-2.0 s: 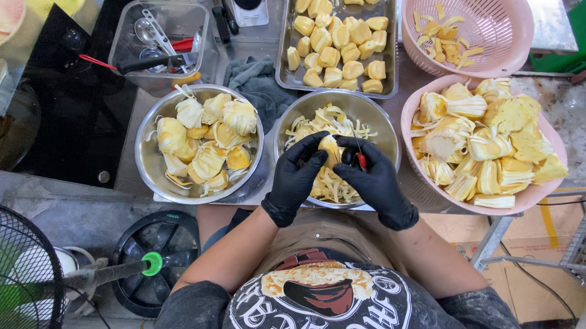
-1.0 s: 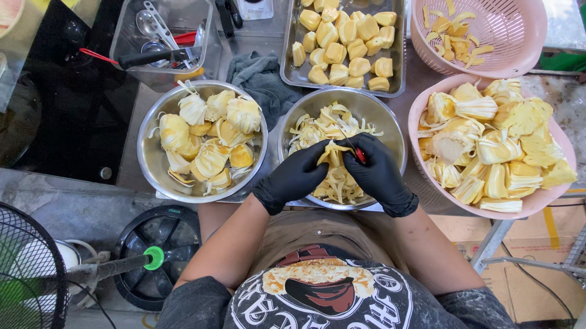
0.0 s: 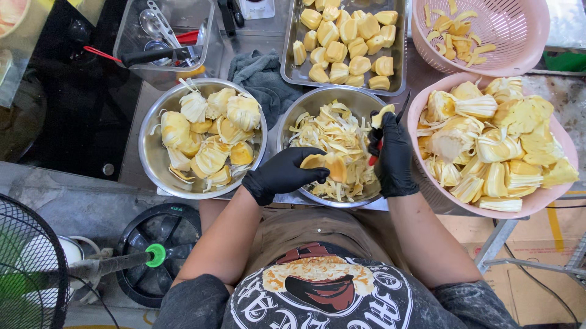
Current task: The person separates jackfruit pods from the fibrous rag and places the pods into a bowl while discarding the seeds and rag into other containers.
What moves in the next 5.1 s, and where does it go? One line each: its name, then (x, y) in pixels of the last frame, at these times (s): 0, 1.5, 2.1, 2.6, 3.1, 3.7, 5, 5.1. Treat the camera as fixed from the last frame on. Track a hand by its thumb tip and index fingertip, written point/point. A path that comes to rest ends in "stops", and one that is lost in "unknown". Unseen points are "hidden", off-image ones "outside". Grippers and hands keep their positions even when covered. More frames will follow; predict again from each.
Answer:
small red-handled knife: (380, 144) hidden (358, 155) (379, 172) (340, 164) (387, 143) hidden hidden
plump golden jackfruit pod: (219, 178) hidden hidden (207, 171) (262, 145) (316, 147) stops
left hand: (326, 176)/(330, 162) (186, 164)/(180, 154) (220, 181)/(229, 169) (208, 186)/(213, 162) (266, 159)/(260, 121) (326, 164)/(318, 125) (308, 149)/(318, 137) (309, 148)/(319, 137)

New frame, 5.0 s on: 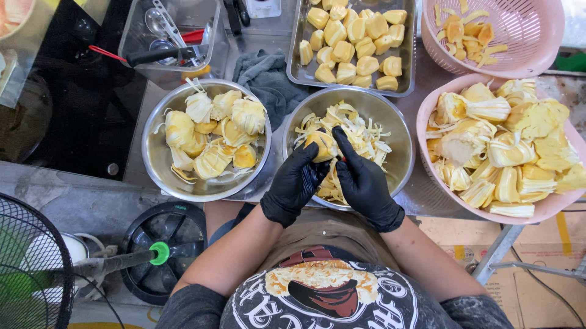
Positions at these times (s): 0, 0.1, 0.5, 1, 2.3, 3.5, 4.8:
small red-handled knife: hidden hidden (337, 148) hidden (339, 156) (347, 159) (364, 154)
plump golden jackfruit pod: (320, 146) (319, 142) (325, 156) (321, 141) (336, 149) (327, 159) (321, 145)
left hand: (310, 144)/(320, 132) (311, 143)/(321, 132) (318, 153)/(331, 136) (318, 158)/(316, 128) (324, 159)/(329, 135) (314, 162)/(327, 144) (316, 151)/(322, 140)
right hand: (337, 162)/(341, 127) (340, 158)/(340, 125) (343, 152)/(339, 129) (373, 141)/(368, 120) (346, 169)/(348, 132) (346, 164)/(341, 141) (353, 158)/(341, 147)

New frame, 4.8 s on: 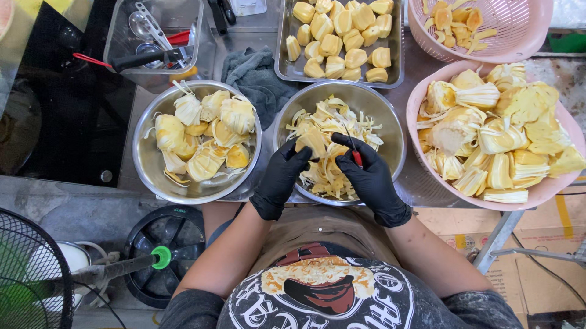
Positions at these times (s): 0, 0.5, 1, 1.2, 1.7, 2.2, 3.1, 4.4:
small red-handled knife: (354, 152) (346, 160) (361, 146) (346, 151) (336, 171) (336, 165) (335, 155) (372, 138)
plump golden jackfruit pod: (311, 143) (319, 155) (313, 152) (316, 156) (311, 146) (314, 145) (318, 151) (291, 137)
left hand: (307, 151)/(313, 139) (319, 165)/(318, 151) (322, 168)/(307, 139) (328, 175)/(316, 132) (318, 165)/(309, 133) (318, 158)/(315, 134) (311, 171)/(320, 139) (297, 138)/(305, 130)
right hand: (343, 156)/(331, 145) (331, 164)/(334, 154) (345, 155)/(340, 142) (329, 161)/(326, 147) (343, 168)/(327, 149) (330, 164)/(326, 142) (344, 154)/(331, 152) (340, 149)/(334, 138)

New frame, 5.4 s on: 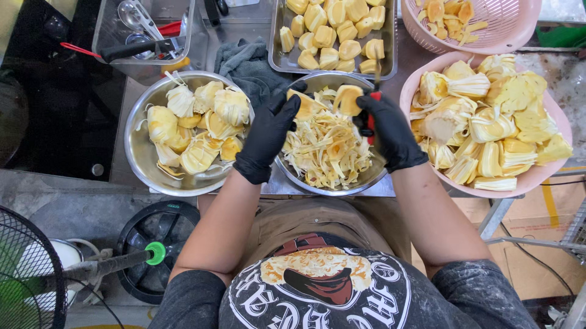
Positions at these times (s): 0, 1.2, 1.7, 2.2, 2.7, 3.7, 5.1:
small red-handled knife: (376, 92) (366, 122) (383, 145) (376, 158) (342, 160) (349, 130) (368, 146)
orange-tipped jackfruit pod: (231, 148) (231, 148) (231, 148) (244, 138) (262, 125) (317, 130) (338, 143)
left hand: (299, 103)/(307, 91) (323, 154)/(320, 137) (202, 161)/(203, 148) (236, 149)/(233, 142) (246, 119)/(264, 112) (316, 137)/(309, 122) (319, 134)/(340, 134)
right hand: (360, 97)/(356, 95) (367, 105)/(339, 100) (387, 125)/(358, 125) (376, 138)/(351, 131) (349, 155)/(330, 145) (334, 147)/(330, 134) (348, 149)/(346, 126)

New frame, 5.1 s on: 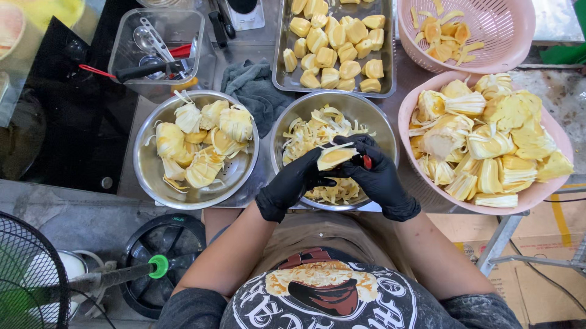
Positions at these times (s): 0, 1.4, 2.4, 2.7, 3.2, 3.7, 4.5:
small red-handled knife: (363, 160) (341, 163) (348, 152) (343, 158) (335, 167) (321, 154) (338, 163)
orange-tipped jackfruit pod: (335, 157) (319, 154) (318, 162) (316, 173) (315, 155) stops
left hand: (317, 150)/(337, 149) (317, 160)/(325, 149) (314, 170)/(324, 149) (312, 177)/(318, 164) (315, 162)/(316, 146) (320, 164)/(322, 151) (307, 149)/(320, 136)
right hand: (344, 163)/(342, 142) (337, 174)/(337, 149) (351, 153)/(341, 134) (360, 144)/(358, 127) (339, 175)/(334, 143) (334, 164)/(336, 145) (347, 155)/(337, 157)

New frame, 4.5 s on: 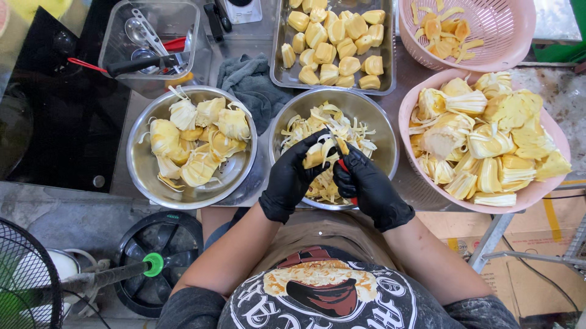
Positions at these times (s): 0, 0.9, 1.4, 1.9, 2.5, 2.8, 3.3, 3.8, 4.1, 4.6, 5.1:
small red-handled knife: (340, 161) (336, 148) (342, 149) (360, 152) (364, 147) (352, 156) (337, 171) (340, 160) (345, 150) (372, 139) (356, 145)
orange-tipped jackfruit pod: (317, 154) (319, 156) (317, 154) (321, 158) (320, 163) (323, 163) (316, 156) (316, 156) (321, 159) (313, 166) (317, 151)
left hand: (309, 146)/(322, 133) (325, 168)/(326, 125) (322, 165)/(323, 124) (319, 173)/(316, 121) (313, 176)/(315, 119) (315, 175)/(316, 121) (312, 169)/(303, 116) (315, 166)/(306, 120) (319, 167)/(315, 123) (312, 169)/(317, 134) (311, 161)/(309, 117)
right hand: (350, 153)/(339, 155) (342, 169)/(335, 146) (347, 165)/(338, 143) (351, 153)/(346, 141) (355, 146)/(353, 144) (335, 164)/(333, 147) (331, 168)/(327, 147) (324, 171)/(328, 151) (328, 168)/(333, 156) (349, 145)/(355, 140) (354, 152)/(352, 145)

